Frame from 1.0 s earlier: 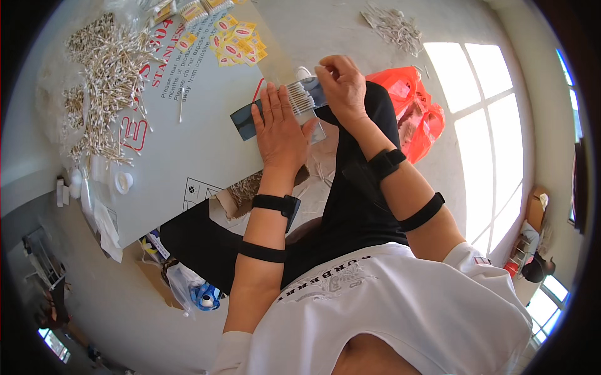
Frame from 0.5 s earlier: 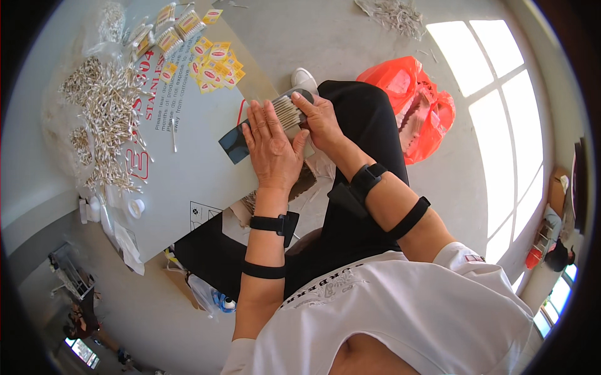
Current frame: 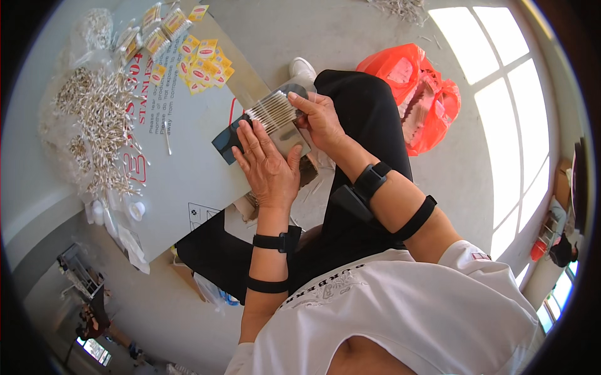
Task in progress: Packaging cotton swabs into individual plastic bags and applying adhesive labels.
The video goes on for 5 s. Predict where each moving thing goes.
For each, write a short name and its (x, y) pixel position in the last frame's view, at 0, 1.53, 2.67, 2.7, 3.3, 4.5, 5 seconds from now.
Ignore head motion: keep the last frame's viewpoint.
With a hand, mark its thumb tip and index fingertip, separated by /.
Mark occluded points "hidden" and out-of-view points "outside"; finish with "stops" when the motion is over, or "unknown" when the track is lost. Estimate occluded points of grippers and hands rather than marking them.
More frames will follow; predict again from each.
yellow paper label: hidden (200, 79) (263, 123) (263, 124) (265, 127) (271, 114) (274, 112)
left hand: (300, 144)/(254, 121) (204, 93)/(195, 88) (252, 122)/(247, 118) (253, 121)/(248, 117) (251, 128)/(247, 119) (284, 133)/(239, 113) (298, 136)/(253, 110)
right hand: (289, 93)/(289, 105) (285, 96)/(285, 104) (280, 95)/(280, 99) (280, 95)/(280, 100) (278, 96)/(279, 100) (280, 88)/(279, 100) (275, 97)/(278, 103)

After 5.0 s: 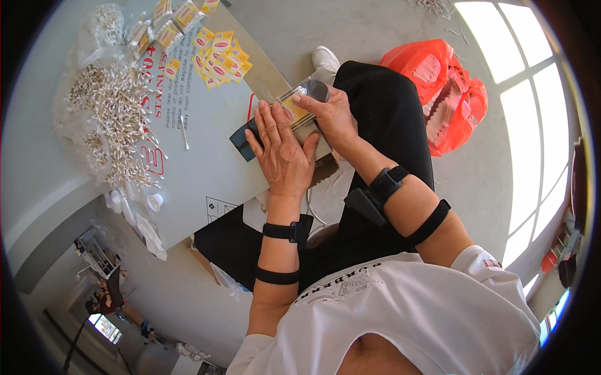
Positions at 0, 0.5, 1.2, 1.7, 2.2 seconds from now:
few loose cotton swabs: hidden hidden (159, 127) (199, 135) (198, 141)
left hand: (319, 133)/(273, 105) (320, 131)/(275, 103) (164, 129)/(159, 134) (180, 133)/(167, 134) (177, 142)/(172, 146)
right hand: (296, 92)/(299, 98) (303, 95)/(307, 95) (209, 128)/(199, 121) (212, 141)/(186, 120) (198, 126)/(196, 122)

